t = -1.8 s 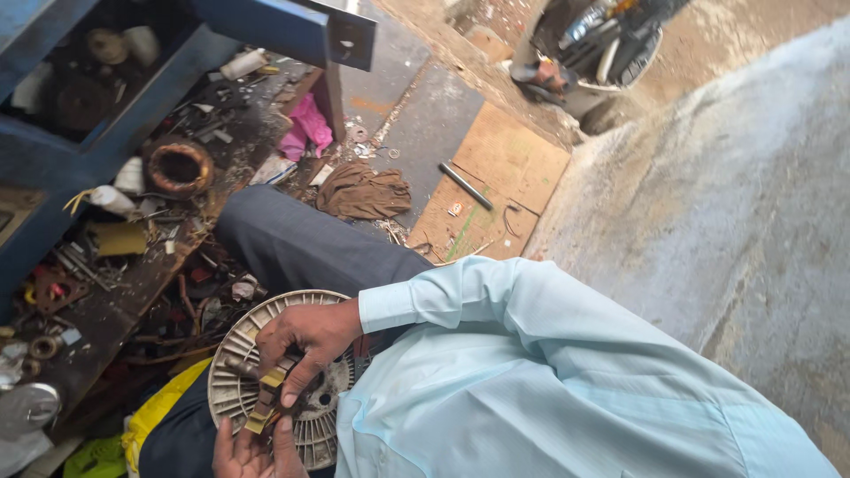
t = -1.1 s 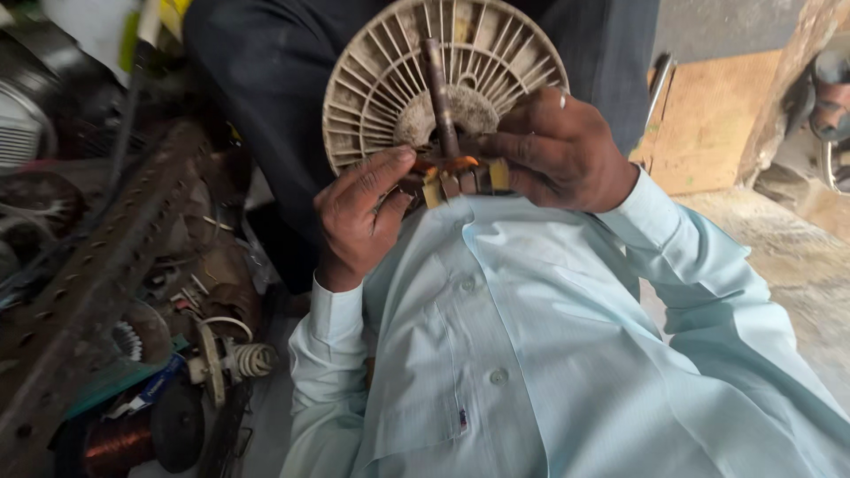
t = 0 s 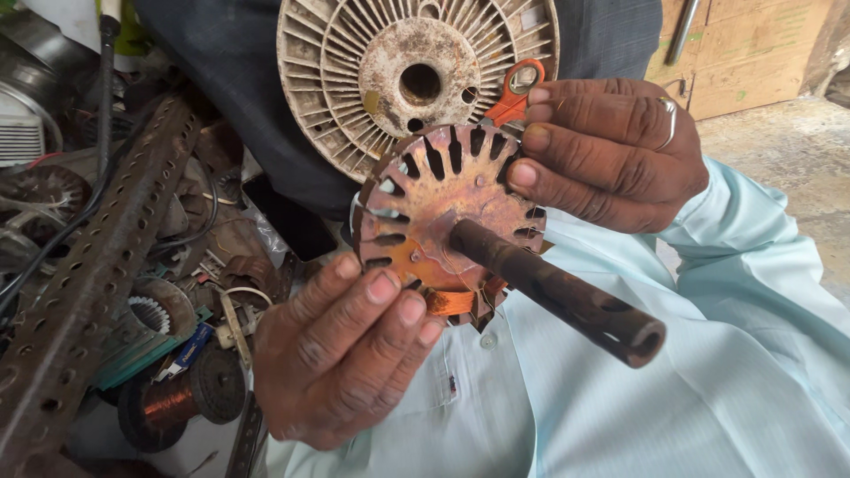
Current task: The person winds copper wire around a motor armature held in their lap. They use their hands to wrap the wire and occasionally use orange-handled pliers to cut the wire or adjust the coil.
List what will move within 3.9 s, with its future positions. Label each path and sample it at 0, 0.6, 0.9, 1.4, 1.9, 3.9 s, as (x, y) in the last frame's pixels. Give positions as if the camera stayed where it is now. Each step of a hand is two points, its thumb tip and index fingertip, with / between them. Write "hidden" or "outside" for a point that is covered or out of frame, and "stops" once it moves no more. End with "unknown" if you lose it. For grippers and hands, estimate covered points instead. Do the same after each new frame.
slotted metal motor armature with shaft: (449, 228) (436, 174) (420, 131) (401, 81) (407, 79) (400, 98)
left hand: (424, 315)/(436, 317) (375, 223)/(367, 221) (367, 146)/(346, 126) (365, 126)/(335, 86) (390, 111)/(379, 104) outside
right hand: (534, 166)/(513, 173) (511, 148)/(507, 126) (479, 118)/(466, 73) (456, 110)/(458, 37) (454, 65)/(445, 44) outside

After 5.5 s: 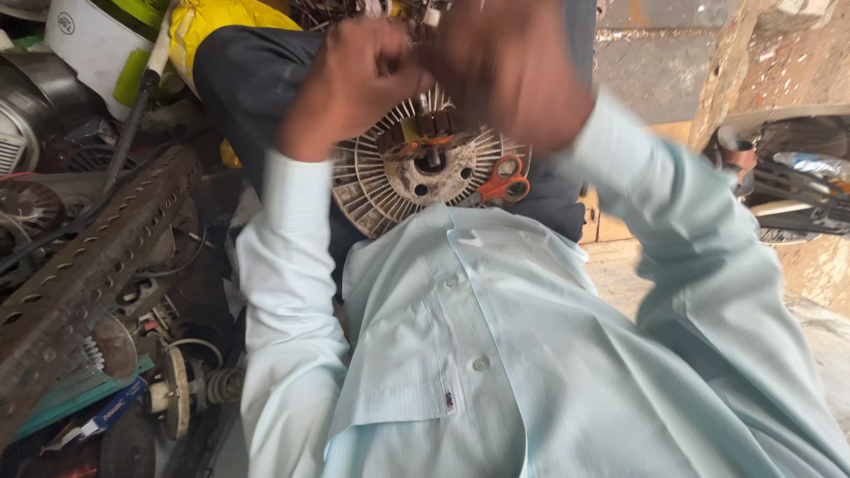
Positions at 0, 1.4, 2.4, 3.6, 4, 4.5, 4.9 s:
slotted metal motor armature with shaft: (429, 130) (425, 128) (423, 148) (440, 138) (451, 136) (456, 144) (456, 147)
thin copper wire strand: hidden (440, 28) (438, 86) hidden hidden hidden (514, 89)
left hand: (428, 74)/(414, 65) (422, 106)/(412, 88) (420, 192)/(413, 178) (402, 107)/(407, 97) (438, 170)/(442, 157) (447, 147)/(444, 139) (444, 126)/(438, 125)
right hand: (438, 80)/(423, 66) (460, 202)/(453, 181) (446, 69)/(453, 56) (495, 207)/(472, 186) (478, 122)/(474, 113) (470, 208)/(466, 193) (491, 151)/(496, 142)

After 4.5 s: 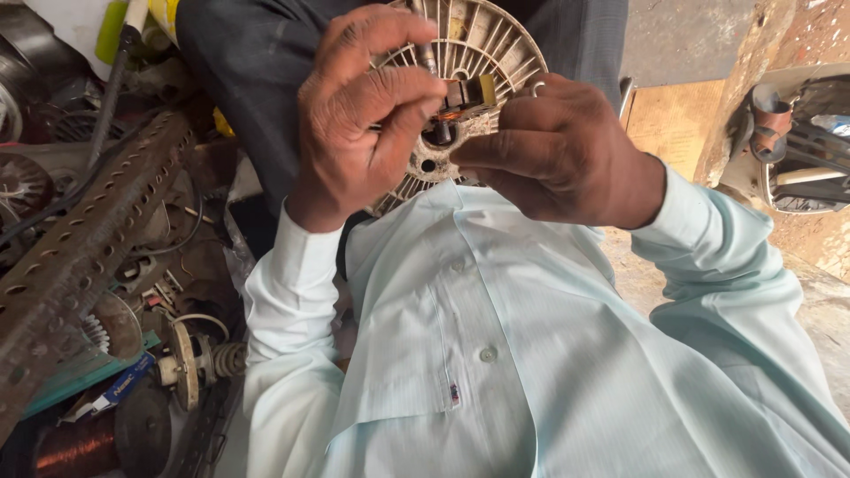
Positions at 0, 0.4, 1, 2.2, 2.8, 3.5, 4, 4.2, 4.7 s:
slotted metal motor armature with shaft: (456, 96) (454, 99) (444, 93) (451, 97) (448, 100) (444, 101) (446, 110) (456, 102) (459, 105)
thin copper wire strand: hidden (530, 21) hidden (548, 58) hidden hidden hidden hidden hidden
left hand: (444, 100)/(440, 89) (440, 71)/(433, 69) (419, 116)/(388, 50) (457, 135)/(467, 123) (456, 155)/(458, 141) (453, 143)/(459, 140) (447, 42)/(429, 27) (427, 100)/(424, 83) (450, 122)/(443, 122)
right hand: (470, 175)/(466, 158) (498, 104)/(505, 93) (508, 197)/(510, 180) (519, 180)/(519, 168) (469, 154)/(435, 71) (520, 145)/(521, 127) (458, 50)/(459, 34) (509, 179)/(496, 165) (481, 30)/(470, 28)

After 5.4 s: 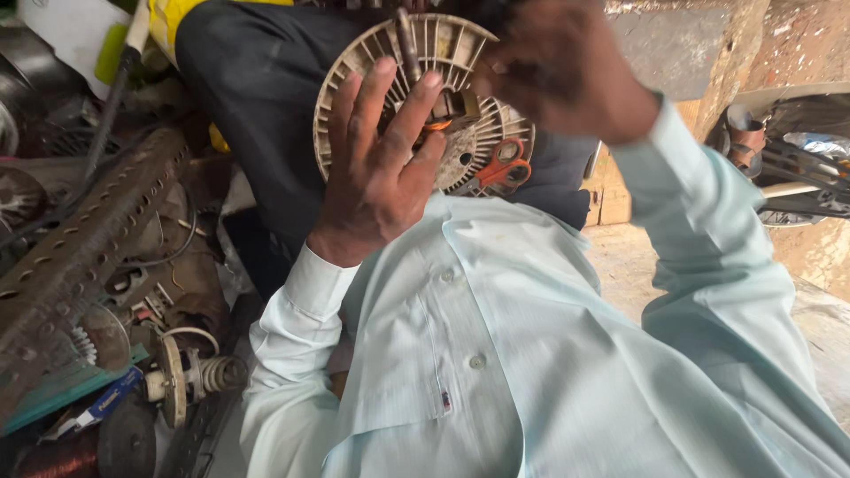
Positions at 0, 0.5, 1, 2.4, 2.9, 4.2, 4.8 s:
slotted metal motor armature with shaft: (448, 110) (442, 117) (427, 120) (440, 109) (428, 114) (446, 110) (451, 115)
left hand: (441, 134)/(436, 130) (427, 93)/(427, 85) (426, 67)/(412, 58) (423, 94)/(425, 84) (427, 65)/(412, 52) (442, 87)/(424, 81) (443, 120)/(444, 109)
right hand: (489, 87)/(491, 78) (483, 172)/(483, 166) (437, 86)/(445, 79) (493, 170)/(490, 165) (448, 63)/(453, 52) (442, 10)/(439, 6) (446, 23)/(448, 10)

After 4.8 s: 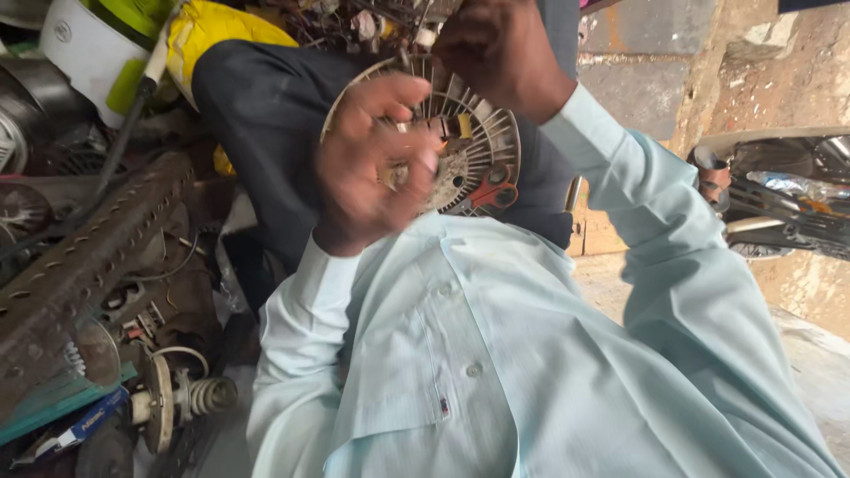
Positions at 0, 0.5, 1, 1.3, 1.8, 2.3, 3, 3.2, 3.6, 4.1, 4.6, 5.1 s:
slotted metal motor armature with shaft: (442, 129) (441, 126) (436, 134) (437, 126) (438, 136) (424, 121) (455, 96) (455, 145) (430, 114) stops
orange-handled scissors: (487, 193) (487, 193) (487, 193) (487, 193) (487, 193) (487, 193) (487, 193) (487, 193) (487, 193) (483, 189) (473, 199) (462, 211)
yellow insulation paper sheet: hidden hidden hidden hidden hidden hidden hidden hidden (491, 86) (434, 155) (426, 129) (440, 127)
thin copper wire strand: (422, 21) hidden hidden hidden hidden outside hidden hidden hidden hidden hidden hidden
left hand: (435, 133)/(436, 123) (440, 149)/(446, 137) (433, 98)/(412, 94) (420, 118)/(422, 113) (426, 159)/(411, 81) (410, 153)/(369, 88) (429, 116)/(435, 97) (441, 165)/(437, 139) (448, 140)/(429, 86) (412, 173)/(409, 148) (409, 153)/(389, 123) (424, 150)/(407, 114)
right hand: (437, 57)/(439, 47) (564, 152)/(572, 138) unknown

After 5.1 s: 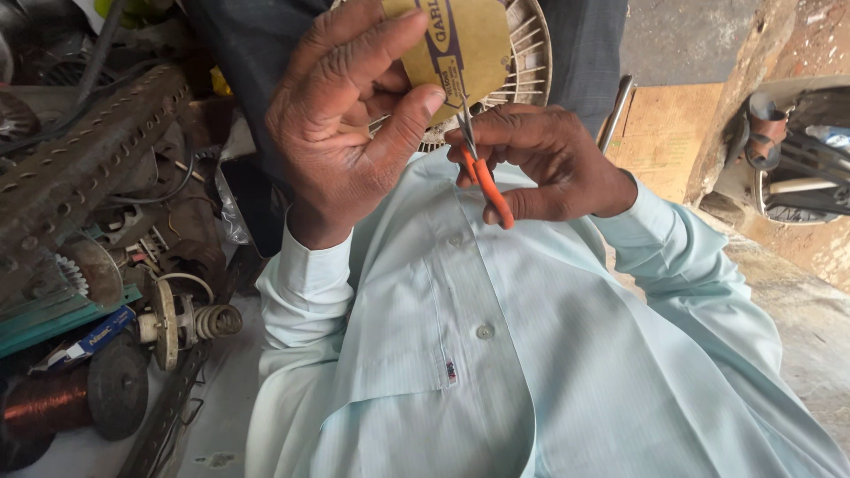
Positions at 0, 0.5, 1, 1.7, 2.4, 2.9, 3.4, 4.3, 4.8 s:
orange-handled scissors: (478, 166) (480, 164) (488, 161) (470, 183) (469, 174) (466, 167) (464, 171) (473, 192) (488, 149)
yellow insulation paper sheet: (454, 53) (479, 48) (491, 82) (465, 124) (422, 70) (422, 71) (437, 89) (441, 134) outside
left hand: (434, 85)/(411, 31) (458, 103)/(450, 51) (470, 144)/(471, 89) (473, 137)/(470, 93) (416, 65)/(397, 56) (416, 63)/(400, 58) (438, 85)/(419, 76) (475, 139)/(460, 116) outside
right hand: (493, 223)/(457, 139) (483, 209)/(463, 135) (487, 203)/(466, 125) (467, 204)/(455, 156) (475, 225)/(449, 146) (471, 216)/(446, 143) (468, 203)/(448, 143) (466, 210)/(451, 154) (511, 183)/(494, 149)

